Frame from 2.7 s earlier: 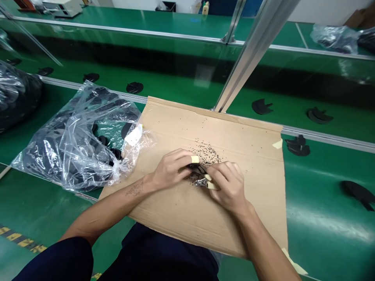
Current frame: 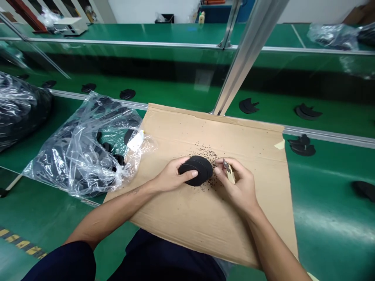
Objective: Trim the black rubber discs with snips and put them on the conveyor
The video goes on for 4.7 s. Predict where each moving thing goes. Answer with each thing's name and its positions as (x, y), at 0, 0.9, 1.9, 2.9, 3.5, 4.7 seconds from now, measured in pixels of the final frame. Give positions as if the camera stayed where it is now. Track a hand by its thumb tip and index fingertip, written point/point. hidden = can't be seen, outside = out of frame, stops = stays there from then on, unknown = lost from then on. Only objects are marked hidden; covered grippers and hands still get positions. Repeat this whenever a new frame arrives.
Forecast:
snips with yellow handles: (229, 171) (212, 179) (196, 189) (227, 179) (226, 175) (232, 167)
black rubber disc: (196, 170) (187, 100) (174, 97) stops
notched black rubber disc: (248, 106) (248, 106) hidden (210, 170) (203, 184) (210, 180)
left hand: (199, 171)/(203, 163) (185, 96)/(188, 98) unknown
right hand: (215, 166)/(214, 163) (218, 172)/(210, 167) (199, 187)/(198, 182) (212, 170)/(214, 166) (206, 173)/(212, 169) (215, 166)/(216, 163)

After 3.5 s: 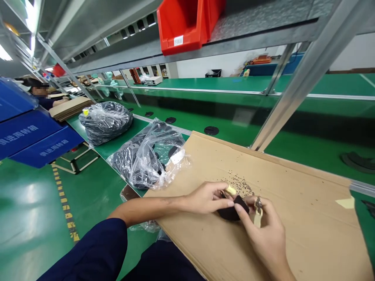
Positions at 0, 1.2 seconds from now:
snips with yellow handles: (258, 212) (266, 207)
left hand: (238, 201)/(235, 196) (204, 160)/(203, 159)
right hand: (237, 203)/(243, 202) (246, 199)/(248, 200)

